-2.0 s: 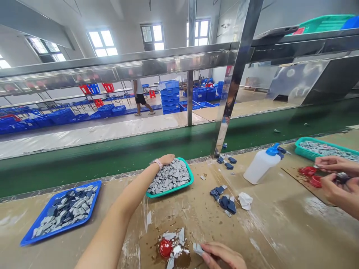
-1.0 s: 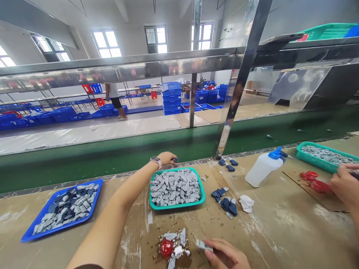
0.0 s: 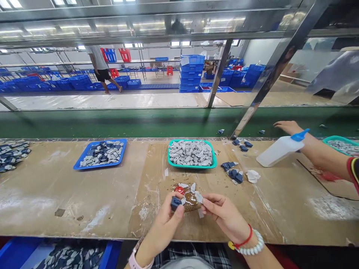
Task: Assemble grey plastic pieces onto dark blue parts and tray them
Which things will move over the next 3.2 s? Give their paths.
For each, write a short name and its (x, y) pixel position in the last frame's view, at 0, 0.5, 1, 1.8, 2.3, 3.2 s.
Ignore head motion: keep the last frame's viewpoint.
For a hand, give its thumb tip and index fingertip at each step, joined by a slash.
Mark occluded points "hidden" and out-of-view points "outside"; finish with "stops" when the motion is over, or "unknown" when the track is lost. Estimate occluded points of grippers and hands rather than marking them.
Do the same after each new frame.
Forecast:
grey plastic piece: (199, 197) (186, 206) hidden hidden hidden hidden
dark blue plastic part: (176, 203) (180, 205) (170, 216) hidden hidden hidden
dark blue plastic part: (220, 132) (220, 132) (220, 132) (220, 132) (220, 132) (165, 127)
left hand: (182, 205)/(182, 199) (184, 203)/(189, 201) (172, 211)/(173, 203) unknown
right hand: (203, 202)/(198, 198) (196, 218)/(183, 217) (184, 227)/(171, 229) (205, 153)/(200, 156) (199, 152)/(197, 154) (200, 204)/(192, 201)

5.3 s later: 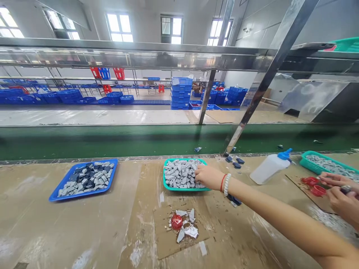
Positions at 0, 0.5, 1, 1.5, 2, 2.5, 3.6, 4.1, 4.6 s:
grey plastic piece: hidden (199, 172) (207, 190) (215, 211) (192, 232) (198, 228) hidden hidden hidden
dark blue plastic part: (197, 149) (197, 149) (191, 146) (168, 147) (129, 262) (184, 232) hidden hidden hidden
grey plastic piece: hidden hidden hidden hidden hidden hidden hidden (193, 166) (212, 198)
dark blue plastic part: hidden hidden hidden (217, 151) (217, 151) (217, 151) (217, 151) (217, 151) (186, 148)
right hand: (200, 180)/(199, 184) (200, 175)/(197, 174) unknown

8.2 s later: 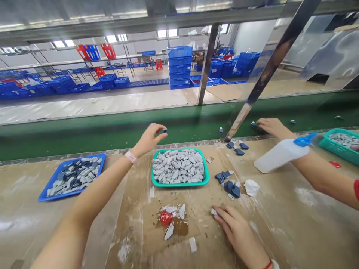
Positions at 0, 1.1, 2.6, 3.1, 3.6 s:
grey plastic piece: (214, 212) (183, 226) hidden hidden hidden
dark blue plastic part: (164, 132) (144, 240) hidden hidden hidden
grey plastic piece: hidden hidden (172, 165) (178, 189) (185, 223)
left hand: (160, 129)/(162, 129) (148, 241)/(154, 234) unknown
right hand: (218, 216)/(211, 210) (187, 234)/(183, 226) (173, 168)/(175, 168) unknown

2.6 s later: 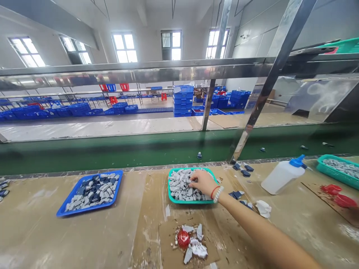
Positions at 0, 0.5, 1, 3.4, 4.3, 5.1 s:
grey plastic piece: (190, 182) (197, 204) (209, 238) hidden hidden hidden
grey plastic piece: hidden hidden hidden (180, 175) (226, 226) (210, 247)
dark blue plastic part: hidden hidden (229, 156) (229, 156) (193, 152) (139, 267)

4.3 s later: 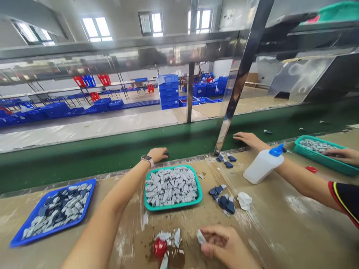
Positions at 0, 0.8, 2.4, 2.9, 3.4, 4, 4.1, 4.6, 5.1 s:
grey plastic piece: (201, 237) (184, 263) hidden hidden hidden hidden hidden hidden hidden
dark blue plastic part: (167, 154) outside hidden hidden hidden hidden hidden hidden hidden
grey plastic piece: hidden hidden (157, 184) (193, 208) (209, 235) (182, 266) outside (189, 266) outside
dark blue plastic part: hidden (182, 155) (182, 155) (182, 155) (176, 152) outside outside outside outside
left hand: (173, 145)/(171, 142) outside unknown
right hand: (201, 244)/(199, 237) (188, 268)/(186, 263) (159, 185)/(158, 186) (197, 218)/(190, 204) (213, 240)/(205, 234) outside outside outside/(186, 266) outside

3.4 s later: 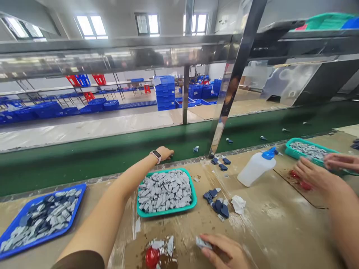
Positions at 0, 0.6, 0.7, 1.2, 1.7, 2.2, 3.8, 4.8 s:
grey plastic piece: (203, 243) outside outside outside outside outside hidden hidden
dark blue plastic part: (171, 155) outside outside outside outside outside hidden hidden
grey plastic piece: hidden hidden hidden hidden hidden hidden (157, 189) outside
dark blue plastic part: (196, 149) (196, 149) (196, 149) (196, 149) (196, 149) (196, 149) (196, 149) (103, 188)
left hand: (176, 155)/(174, 153) outside outside outside outside outside (58, 237)/(66, 231) (111, 183)/(112, 179)
right hand: (207, 248)/(198, 242) outside outside outside outside outside (155, 192)/(152, 186) outside

